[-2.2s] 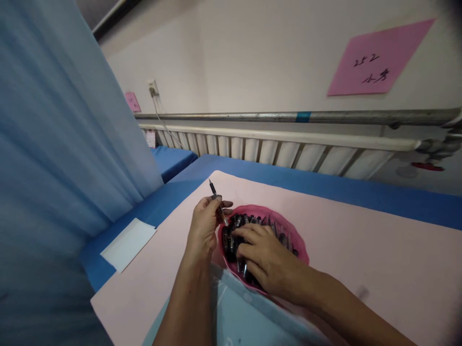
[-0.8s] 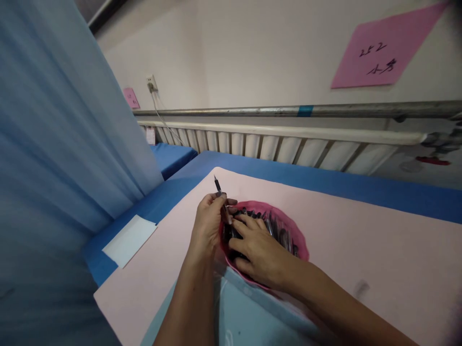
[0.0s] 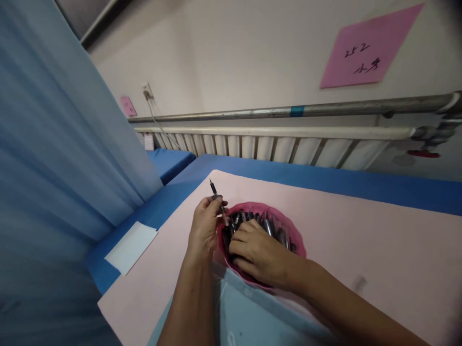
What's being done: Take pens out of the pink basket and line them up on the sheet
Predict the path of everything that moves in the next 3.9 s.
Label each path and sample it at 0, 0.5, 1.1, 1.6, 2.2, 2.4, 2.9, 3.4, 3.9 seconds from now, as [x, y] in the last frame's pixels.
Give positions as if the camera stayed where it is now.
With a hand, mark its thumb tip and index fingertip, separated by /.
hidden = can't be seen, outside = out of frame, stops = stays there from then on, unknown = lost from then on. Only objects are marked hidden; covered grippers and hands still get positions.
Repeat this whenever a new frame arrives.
black gel pen: [219, 202] [226, 198] [232, 199] [235, 200] [238, 201] [239, 203] [239, 202] [236, 203] [235, 201]
left hand: [225, 195]/[222, 198] [227, 196]/[223, 196] [232, 197]/[230, 198] [234, 197]/[230, 199] [237, 197]/[233, 200] [239, 198]/[234, 203] [240, 198]/[235, 202] stops
right hand: [233, 257]/[236, 260] [257, 212]/[257, 212] [260, 208]/[262, 209] [265, 212]/[260, 214] [270, 214]/[263, 213] [271, 218]/[260, 215] [262, 212]/[261, 208] [261, 219]/[261, 223] [257, 217]/[258, 230]

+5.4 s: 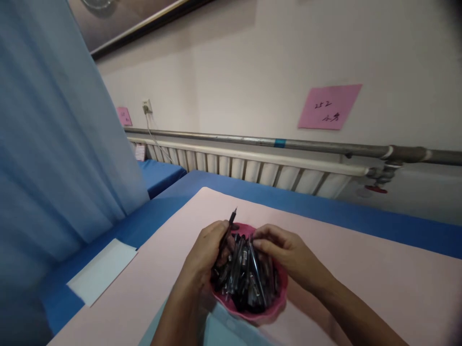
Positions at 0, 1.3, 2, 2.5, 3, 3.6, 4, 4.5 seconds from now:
black gel pen: [226, 236] [250, 250] [251, 246] [251, 245] [250, 247] [249, 246] [249, 246] [236, 241]
left hand: [230, 220]/[234, 239] [260, 239]/[254, 255] [256, 235]/[253, 249] [258, 236]/[254, 248] [256, 236]/[252, 249] [255, 236]/[251, 249] [253, 237]/[252, 251] [239, 230]/[242, 243]
right hand: [254, 241]/[255, 242] [267, 234]/[265, 222] [264, 227]/[262, 228] [263, 228]/[261, 224] [263, 229]/[260, 225] [263, 230]/[262, 227] [262, 230]/[262, 230] [254, 277]/[253, 280]

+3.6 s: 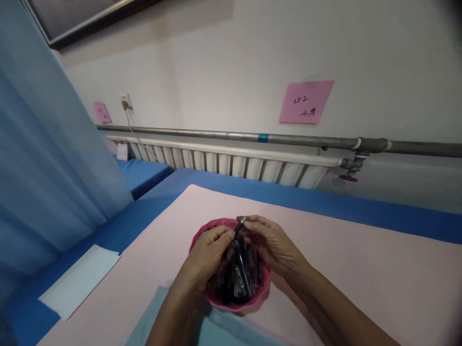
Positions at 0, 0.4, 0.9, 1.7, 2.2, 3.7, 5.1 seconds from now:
black gel pen: [231, 240] [232, 241] [219, 236] [230, 243] [245, 260] [278, 242] [346, 259]
pen cap: hidden hidden hidden [280, 258] [281, 250] [283, 218] hidden
left hand: [236, 230]/[234, 243] [235, 231]/[234, 245] [222, 226]/[225, 237] [237, 238]/[238, 249] [252, 259]/[255, 270] [265, 245]/[262, 236] [227, 231]/[229, 228]
right hand: [244, 224]/[244, 221] [243, 223]/[244, 223] [237, 269]/[237, 272] [281, 249]/[269, 242] [285, 247]/[282, 244] [277, 247]/[277, 254] [344, 255]/[340, 256]

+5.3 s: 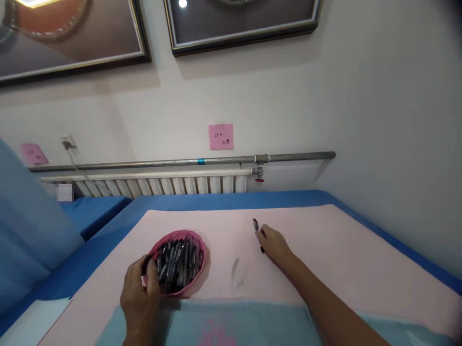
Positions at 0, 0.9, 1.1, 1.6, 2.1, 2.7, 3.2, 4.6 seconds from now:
black gel pen: [258, 235] [263, 235] [263, 235] [263, 235] [263, 235] [264, 230] [268, 226] [293, 229]
pink basket of pens: [176, 263] [176, 263] [176, 263] [204, 264] [222, 273] [225, 276] [227, 275] [229, 275]
left hand: [157, 261]/[157, 254] [117, 331]/[114, 321] [125, 325]/[123, 312] [205, 299]/[210, 295] [228, 311]/[228, 304] [227, 323]/[230, 309] [207, 272]/[210, 270] [213, 247]/[210, 250]
right hand: [261, 231]/[262, 236] [313, 337]/[305, 332] [312, 341]/[300, 331] unknown

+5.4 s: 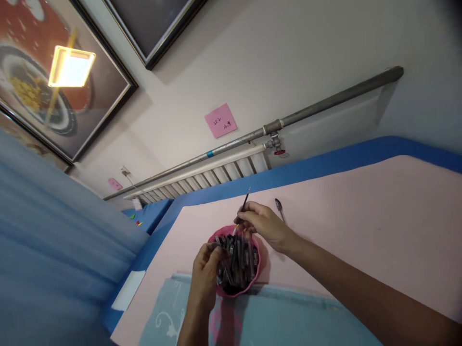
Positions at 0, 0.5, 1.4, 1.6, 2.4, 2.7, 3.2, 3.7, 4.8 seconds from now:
uncapped black gel pen: [242, 211] [237, 217] [231, 245] [234, 240] [242, 220] [242, 221] [239, 224] [218, 263] [220, 266]
clear pen barrel: hidden [234, 269] [224, 262] [222, 246] [211, 254] stops
left hand: [220, 246]/[223, 249] [231, 255]/[231, 253] [222, 248]/[222, 245] [222, 244]/[224, 240] [223, 279]/[224, 282] [230, 281]/[229, 283] [215, 264]/[215, 270] [198, 255]/[196, 253] [209, 257]/[207, 257]
right hand: [240, 215]/[240, 216] [234, 219]/[235, 219] [229, 244]/[230, 247] [229, 259]/[230, 259] [241, 222]/[243, 226] [241, 223]/[244, 226] [239, 229]/[241, 232] [232, 274]/[231, 280] [230, 275]/[232, 281]

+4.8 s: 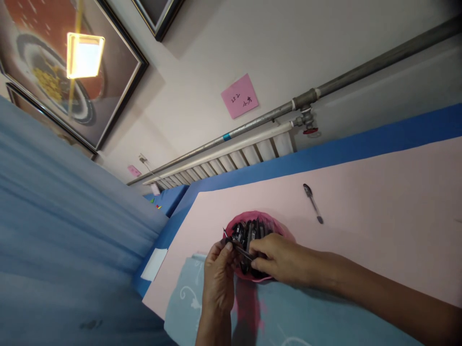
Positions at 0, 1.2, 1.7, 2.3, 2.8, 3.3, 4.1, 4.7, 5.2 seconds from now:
uncapped black gel pen: [245, 253] [271, 217] [272, 216] [272, 216] [272, 216] [272, 215] [256, 223] stops
left hand: [233, 242]/[230, 242] [223, 258]/[224, 256] [229, 269]/[233, 263] [249, 265]/[253, 267] [264, 271]/[268, 280] [259, 283]/[269, 287] [256, 262]/[249, 256] [257, 260]/[251, 257] [255, 257]/[254, 256]
right hand: [255, 262]/[258, 268] [268, 215]/[271, 221] [267, 213]/[270, 222] [269, 213]/[272, 220] [269, 214]/[271, 220] [270, 214]/[272, 219] [255, 223]/[255, 227] [253, 225]/[255, 228] [252, 223]/[258, 227]

